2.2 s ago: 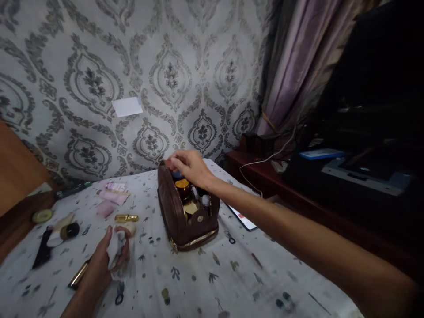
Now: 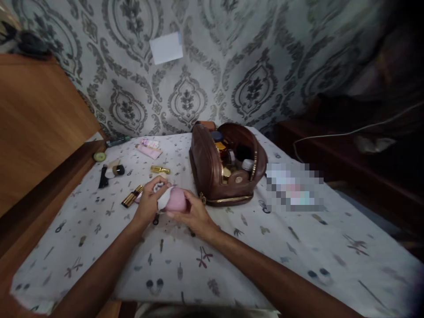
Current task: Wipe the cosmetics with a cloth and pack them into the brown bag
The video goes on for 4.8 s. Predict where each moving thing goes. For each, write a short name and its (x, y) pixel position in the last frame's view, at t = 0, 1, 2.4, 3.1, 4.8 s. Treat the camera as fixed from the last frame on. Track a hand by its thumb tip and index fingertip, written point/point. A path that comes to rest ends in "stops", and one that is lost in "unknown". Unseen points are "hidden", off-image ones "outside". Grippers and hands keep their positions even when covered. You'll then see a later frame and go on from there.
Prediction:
round pink jar: (176, 201) (172, 208) (174, 204) (178, 198) (230, 154)
left hand: (172, 185)/(167, 190) (171, 183)/(174, 190) (163, 179)/(174, 192) (160, 179)/(177, 188) unknown
right hand: (165, 214)/(169, 193) (162, 222)/(169, 198) (170, 216)/(172, 190) (171, 206)/(179, 189) (232, 157)/(233, 154)

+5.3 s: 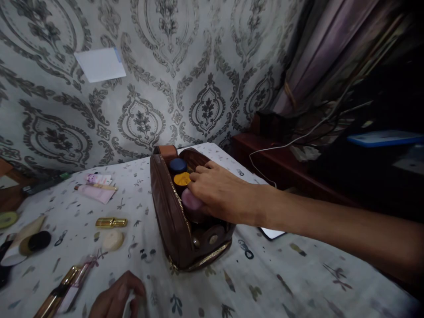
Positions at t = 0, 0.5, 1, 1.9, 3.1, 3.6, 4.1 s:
white cloth: hidden hidden (109, 300) (87, 207) hidden hidden (59, 218)
right hand: (194, 199)/(197, 199) (178, 217)/(196, 232) outside (91, 264)/(104, 284) (94, 262)/(105, 285) (93, 264)/(104, 284) (93, 264)/(108, 281)

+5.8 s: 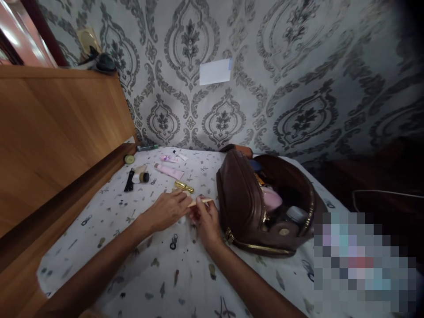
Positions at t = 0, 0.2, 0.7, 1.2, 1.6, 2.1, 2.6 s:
white cloth: hidden (174, 209) (168, 209) (165, 220) (153, 235) (156, 212) (168, 217)
slim beige tube: (201, 201) (196, 202) (194, 201) (190, 204) (181, 211) (181, 198) (178, 218)
left hand: (192, 208)/(188, 208) (183, 194)/(180, 200) (174, 187)/(174, 199) (178, 198)/(171, 208) (180, 217)/(180, 220) (168, 189)/(168, 197) (174, 192)/(171, 200)
right hand: (198, 197)/(197, 200) (196, 199)/(196, 200) (194, 199)/(193, 197) (192, 201)/(189, 198) (183, 208)/(180, 206) (192, 193)/(192, 198) (171, 218)/(178, 228)

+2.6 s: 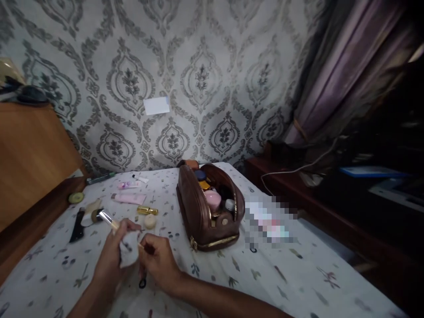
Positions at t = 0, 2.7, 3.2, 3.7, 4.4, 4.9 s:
white cloth: (129, 248) hidden hidden hidden (153, 262) (147, 240)
slim beige tube: (138, 245) hidden hidden (196, 170) stops
right hand: (132, 249)/(142, 257) (202, 168)/(194, 168) (201, 169)/(194, 170) (206, 161)/(202, 165) (155, 294)/(156, 282) (145, 254)/(139, 233)

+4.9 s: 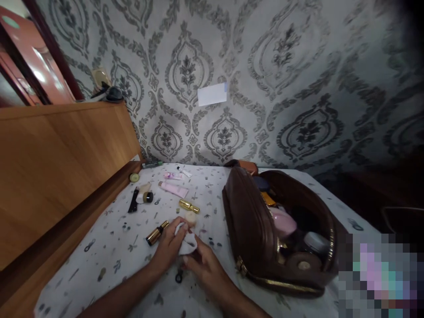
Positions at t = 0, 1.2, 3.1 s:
white cloth: (187, 241) (156, 186) (198, 257)
large pink tube with metallic cap: (174, 189) (174, 189) (193, 271)
left hand: (187, 224)/(190, 229) (159, 176)/(158, 176) (216, 232)/(201, 237)
right hand: (184, 256)/(180, 230) (194, 242)/(188, 243) (221, 294)/(193, 279)

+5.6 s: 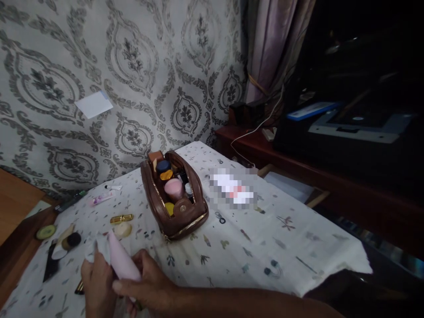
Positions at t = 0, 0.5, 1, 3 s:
white cloth: (98, 248) (104, 248) (110, 248) (108, 263)
large pink tube with metallic cap: (123, 264) (124, 260) (123, 256) (128, 245)
right hand: (107, 288)/(126, 266) (127, 256)/(116, 271) (117, 271)/(123, 263) (124, 235)/(118, 234)

